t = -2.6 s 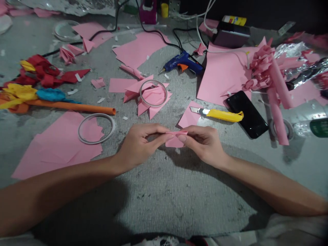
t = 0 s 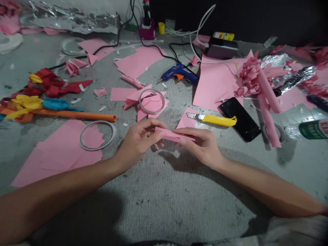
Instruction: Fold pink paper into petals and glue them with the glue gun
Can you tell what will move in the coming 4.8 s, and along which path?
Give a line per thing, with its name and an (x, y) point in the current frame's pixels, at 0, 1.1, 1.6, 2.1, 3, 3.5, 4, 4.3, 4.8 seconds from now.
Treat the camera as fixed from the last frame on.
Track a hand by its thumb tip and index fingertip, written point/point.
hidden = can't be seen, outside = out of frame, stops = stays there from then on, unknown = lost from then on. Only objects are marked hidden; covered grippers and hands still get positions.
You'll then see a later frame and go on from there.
small folded pink paper: (173, 136) (173, 140) (172, 141) (172, 141) (176, 147) (175, 149) (176, 149) (176, 150) (177, 155)
left hand: (167, 132)/(167, 131) (169, 138)/(171, 142) (169, 138)/(171, 144) (169, 137)/(171, 144) (172, 142)/(173, 149) (172, 141)/(173, 147) (171, 141)/(174, 147) (171, 141)/(173, 148) (172, 144)/(172, 153)
right hand: (179, 139)/(172, 133) (171, 147)/(168, 145) (170, 149)/(168, 145) (170, 148)/(170, 145) (172, 148)/(169, 150) (171, 148)/(170, 151) (171, 148)/(172, 152) (172, 145)/(173, 149) (172, 140)/(174, 144)

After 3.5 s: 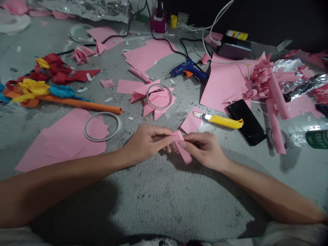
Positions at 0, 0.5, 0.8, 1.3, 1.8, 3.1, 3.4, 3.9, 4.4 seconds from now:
small folded pink paper: (181, 146) (181, 147) (182, 148) (183, 153) (181, 151) (188, 149) (184, 152) (178, 153) (178, 153)
left hand: (178, 138)/(178, 145) (177, 138)/(179, 145) (177, 138)/(178, 146) (178, 141)/(177, 151) (179, 140)/(178, 149) (169, 165)/(183, 165) (179, 152)/(179, 148) (177, 140)/(179, 147) (176, 139)/(178, 145)
right hand: (177, 146)/(175, 148) (177, 145)/(177, 149) (178, 143)/(179, 147) (179, 138)/(180, 141) (179, 138)/(179, 141) (194, 131)/(193, 148) (183, 142)/(188, 155) (176, 147)/(186, 159) (177, 146)/(185, 156)

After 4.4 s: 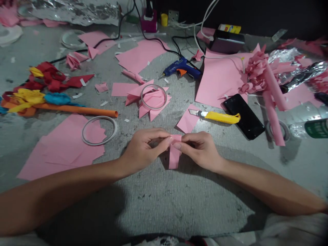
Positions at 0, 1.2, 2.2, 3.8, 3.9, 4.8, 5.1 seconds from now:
small folded pink paper: (175, 152) (172, 156) (164, 137) (144, 117) (146, 119) (166, 137) (165, 136)
left hand: (172, 138)/(174, 144) (172, 141)/(174, 148) (155, 113)/(154, 121) (148, 111)/(144, 120) unknown
right hand: (172, 145)/(181, 155) (175, 143)/(180, 153) (176, 150)/(178, 161) (175, 148)/(169, 155) (176, 145)/(170, 150) (169, 160)/(169, 146) (169, 159)/(169, 145)

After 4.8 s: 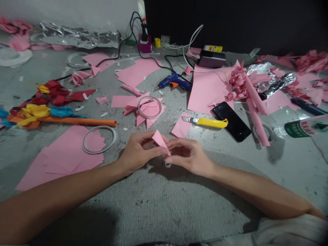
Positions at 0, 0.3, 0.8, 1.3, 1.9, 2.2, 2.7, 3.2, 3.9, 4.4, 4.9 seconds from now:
small folded pink paper: (161, 142) (160, 141) (164, 143) (166, 145) (170, 152) (174, 149) (173, 148) (168, 141) (166, 139) (168, 139) (163, 140)
left hand: (169, 149)/(167, 145) (169, 150)/(167, 146) (170, 147)/(168, 149) (163, 139)/(157, 152) (168, 145)/(168, 148) (166, 142)/(166, 142) (165, 140)/(164, 143) (162, 135)/(159, 134) (164, 138)/(160, 138) (166, 139)/(168, 132) (168, 143)/(170, 139)
right hand: (164, 163)/(164, 151) (165, 162)/(164, 150) (168, 153)/(163, 154) (165, 152)/(164, 158) (172, 156)/(163, 154) (172, 150)/(166, 150) (168, 152)/(163, 153) (165, 154)/(167, 157) (172, 147)/(171, 148) (173, 145)/(169, 142) (170, 148)/(168, 140)

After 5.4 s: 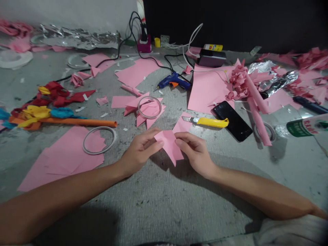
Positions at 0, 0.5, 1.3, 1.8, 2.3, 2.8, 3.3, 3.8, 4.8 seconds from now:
small folded pink paper: (170, 145) (170, 148) (169, 153) stops
left hand: (165, 141)/(169, 144) (168, 141)/(163, 149) (164, 141)/(161, 142) (162, 142)/(164, 141) (161, 143)/(168, 142) (159, 144)/(166, 143) (158, 144)/(167, 145) (160, 147)/(168, 145) (162, 148)/(168, 144)
right hand: (176, 140)/(170, 139) (172, 142)/(171, 143) (176, 151)/(170, 148) stops

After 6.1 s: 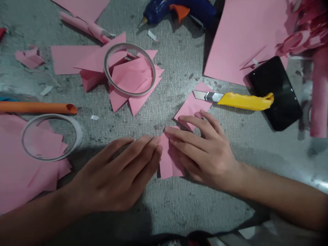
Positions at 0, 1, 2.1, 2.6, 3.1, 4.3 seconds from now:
left hand: (151, 165)/(161, 151) (155, 157)/(165, 145) (156, 157)/(166, 144) stops
right hand: (181, 148)/(170, 148) (183, 144)/(172, 139) (179, 159)/(169, 156) stops

